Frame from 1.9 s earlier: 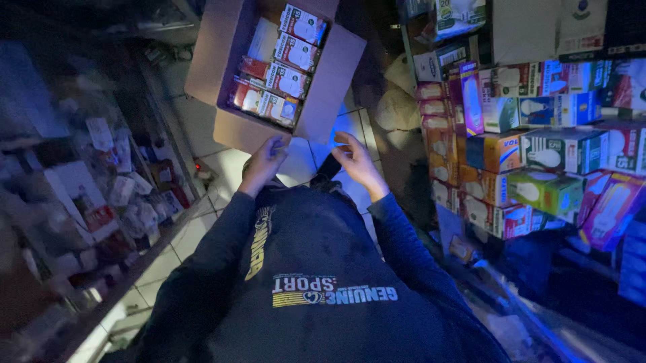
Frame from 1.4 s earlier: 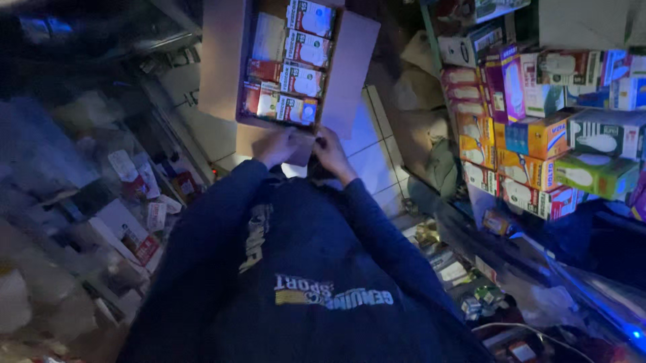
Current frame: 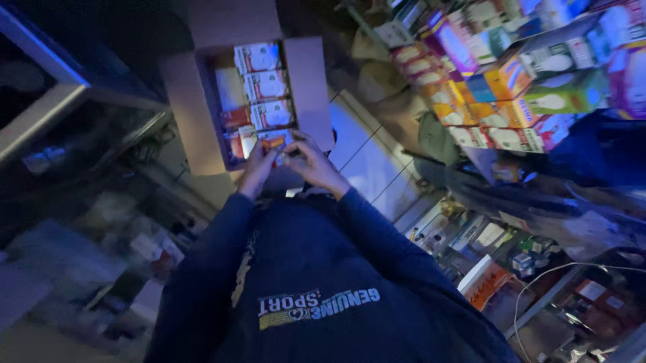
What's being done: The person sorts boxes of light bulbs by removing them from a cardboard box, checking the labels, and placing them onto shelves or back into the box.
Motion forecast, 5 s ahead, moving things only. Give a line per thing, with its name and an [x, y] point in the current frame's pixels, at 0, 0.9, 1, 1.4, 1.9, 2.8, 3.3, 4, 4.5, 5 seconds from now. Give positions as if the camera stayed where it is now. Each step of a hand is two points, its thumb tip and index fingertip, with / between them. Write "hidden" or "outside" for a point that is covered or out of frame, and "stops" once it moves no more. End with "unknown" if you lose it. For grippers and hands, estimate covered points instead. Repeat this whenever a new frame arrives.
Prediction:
small orange and blue bulb box: [275, 147] [429, 166] [460, 166] [542, 185] [585, 184] [595, 155] [600, 156] [591, 160] [585, 159] hidden
left hand: [278, 146]/[277, 138] [413, 165]/[409, 158] [434, 170]/[428, 160] [515, 190]/[511, 177] [569, 195]/[568, 175] [568, 195]/[565, 176] [570, 192]/[571, 173] [586, 180]/[582, 150] [583, 181]/[581, 150] [558, 187]/[550, 164]
right hand: [286, 162]/[286, 150] [433, 188]/[442, 150] [467, 186]/[477, 148] [556, 204]/[568, 174] [580, 193]/[596, 172] [585, 158]/[607, 149] [591, 161]/[613, 150] [584, 164]/[613, 149] [566, 168]/[601, 152] [523, 178]/[527, 170]

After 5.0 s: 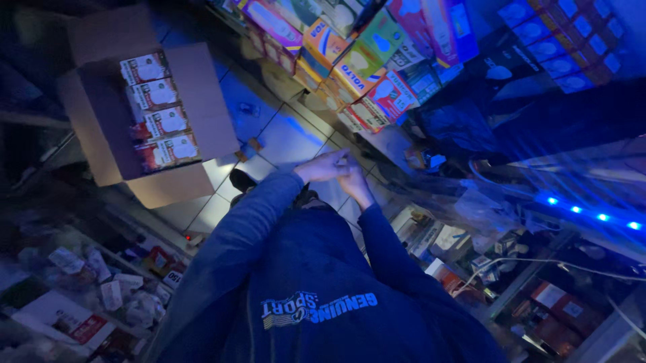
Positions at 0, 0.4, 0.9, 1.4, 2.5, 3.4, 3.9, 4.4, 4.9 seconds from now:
red and white Yusicon 15 LED bulb box: [166, 122] [166, 122] [166, 122] [166, 122] [166, 125] [145, 121] [133, 122] [150, 137] [156, 136]
red and white Yusicon 15 LED bulb box: [176, 149] [176, 149] [176, 149] [176, 149] [173, 149] [146, 146] [124, 142] [119, 147] [111, 144]
left hand: [351, 171]/[349, 149] [315, 178]/[314, 158] [206, 165]/[206, 149] [137, 164]/[135, 158] [150, 149]/[145, 132] [137, 144]/[113, 134] [117, 146]/[87, 125] [108, 153]/[82, 126] [76, 136]/[65, 117]
right hand: [335, 168]/[333, 158] [303, 173]/[303, 152] [217, 169]/[222, 151] [163, 158]/[168, 140] [166, 124]/[155, 110] [143, 128]/[141, 105] [124, 142]/[122, 105] [134, 137]/[148, 126] [141, 128]/[138, 127]

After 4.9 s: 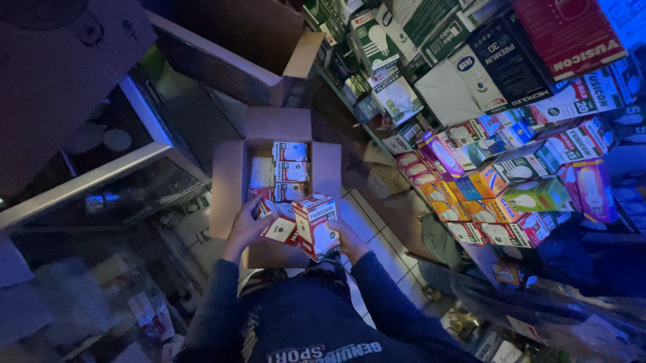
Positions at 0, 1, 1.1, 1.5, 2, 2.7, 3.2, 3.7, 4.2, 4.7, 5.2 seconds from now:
red and white Yusicon 15 LED bulb box: [317, 224] [332, 256] [336, 261] [362, 277] [467, 281] [607, 345] outside outside outside outside outside
red and white Yusicon 15 LED bulb box: [277, 222] [293, 226] [297, 231] [309, 244] [395, 259] [480, 299] [504, 321] [549, 334] [604, 326] [584, 332] [598, 318]
left hand: [276, 217]/[262, 195] [292, 226]/[273, 211] [296, 229]/[279, 217] [311, 245]/[289, 228] [397, 266]/[377, 233] [483, 311]/[467, 272] [500, 336]/[497, 295] [544, 345]/[541, 306] [600, 346]/[597, 309] [582, 351]/[576, 315] [594, 335]/[595, 301]
right hand: [329, 223]/[316, 217] [345, 248]/[328, 246] [347, 254]/[331, 251] [363, 275]/[355, 254] [452, 271]/[443, 242] [544, 312]/[525, 260] [530, 336]/[536, 308] [567, 344]/[597, 328] [596, 334]/[629, 316] [602, 318]/[635, 301] [591, 309]/[622, 295]

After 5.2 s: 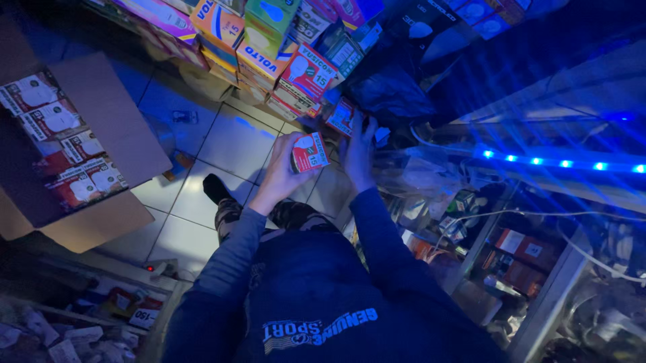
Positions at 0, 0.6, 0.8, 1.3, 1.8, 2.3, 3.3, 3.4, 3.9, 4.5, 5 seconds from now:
red and white Yusicon 15 LED bulb box: [308, 153] [313, 156] [319, 162] [329, 154] [325, 149] [310, 159] [332, 145] [334, 146] [381, 111] [372, 103] [370, 105]
left hand: [316, 173]/[301, 135] [320, 176]/[309, 137] [321, 184]/[316, 142] [320, 186]/[304, 133] [325, 182]/[302, 137] [313, 190]/[290, 148] [330, 178]/[312, 130] [331, 178]/[314, 130] [323, 179]/[307, 140] [313, 185]/[304, 154] [334, 156]/[340, 124]
right hand: [344, 139]/[360, 110] [332, 171]/[339, 138] [319, 183]/[337, 138] [329, 179]/[350, 138] [385, 125]/[385, 102] [394, 98]/[394, 83] [347, 166]/[363, 127] [336, 169]/[361, 129] [373, 128]/[413, 108] [359, 123]/[403, 100] [349, 122]/[404, 109]

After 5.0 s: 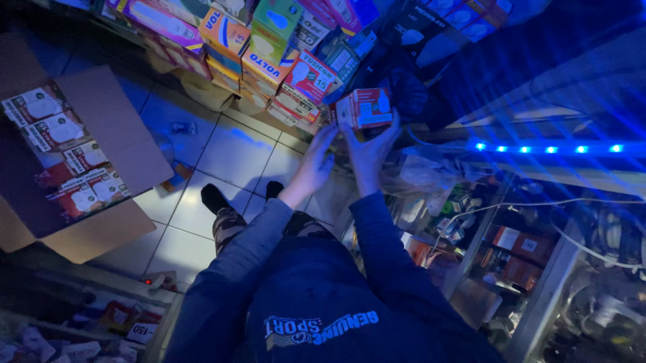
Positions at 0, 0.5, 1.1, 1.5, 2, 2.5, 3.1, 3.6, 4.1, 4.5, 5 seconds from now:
red and white Yusicon 15 LED bulb box: [363, 109] [367, 101] [353, 96] stops
red and white Yusicon 15 LED bulb box: [33, 105] [33, 105] [33, 105] [33, 105] [33, 105] [33, 105] [32, 101] [45, 112] [54, 125] [15, 127] outside
red and white Yusicon 15 LED bulb box: [53, 131] [53, 131] [53, 131] [53, 131] [53, 131] [53, 131] [48, 127] [60, 136] [75, 146] [29, 159] outside
left hand: [331, 159]/[335, 128] [345, 135]/[339, 97] [278, 193]/[268, 164] [165, 222]/[147, 208] [69, 236]/[51, 223] [6, 198]/outside [29, 139]/[5, 140] [16, 121]/[29, 144] [24, 131]/[38, 153] outside outside
right hand: [343, 125]/[396, 110] [354, 126]/[381, 116] [287, 176]/[290, 167] [162, 204]/[156, 189] [59, 227]/[54, 212] outside [5, 116]/outside [14, 120]/outside [7, 125]/outside outside outside

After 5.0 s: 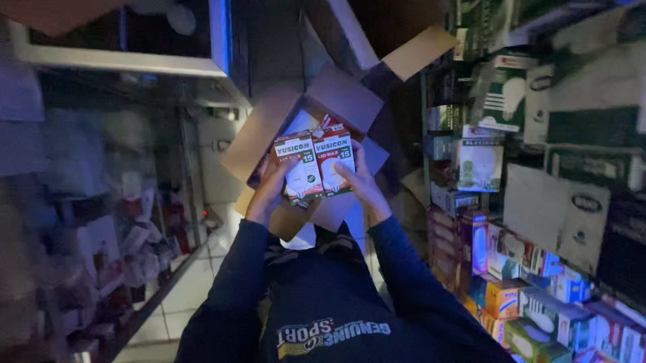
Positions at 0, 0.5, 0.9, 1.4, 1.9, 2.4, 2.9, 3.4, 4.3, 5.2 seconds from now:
red and white Yusicon 15 LED bulb box: [335, 161] [358, 231] [390, 284] [454, 353] [472, 362] outside outside outside outside outside
red and white Yusicon 15 LED bulb box: [299, 167] [321, 232] [354, 278] [432, 360] outside outside outside outside outside outside
left hand: [295, 159]/[291, 142] [319, 233]/[312, 192] [356, 274]/[353, 235] [427, 357]/[426, 327] outside outside/[459, 351] outside outside outside outside/[462, 347]
right hand: [338, 165]/[347, 143] [364, 246]/[377, 216] [400, 310]/[411, 278] outside/[485, 358] outside outside outside outside outside outside

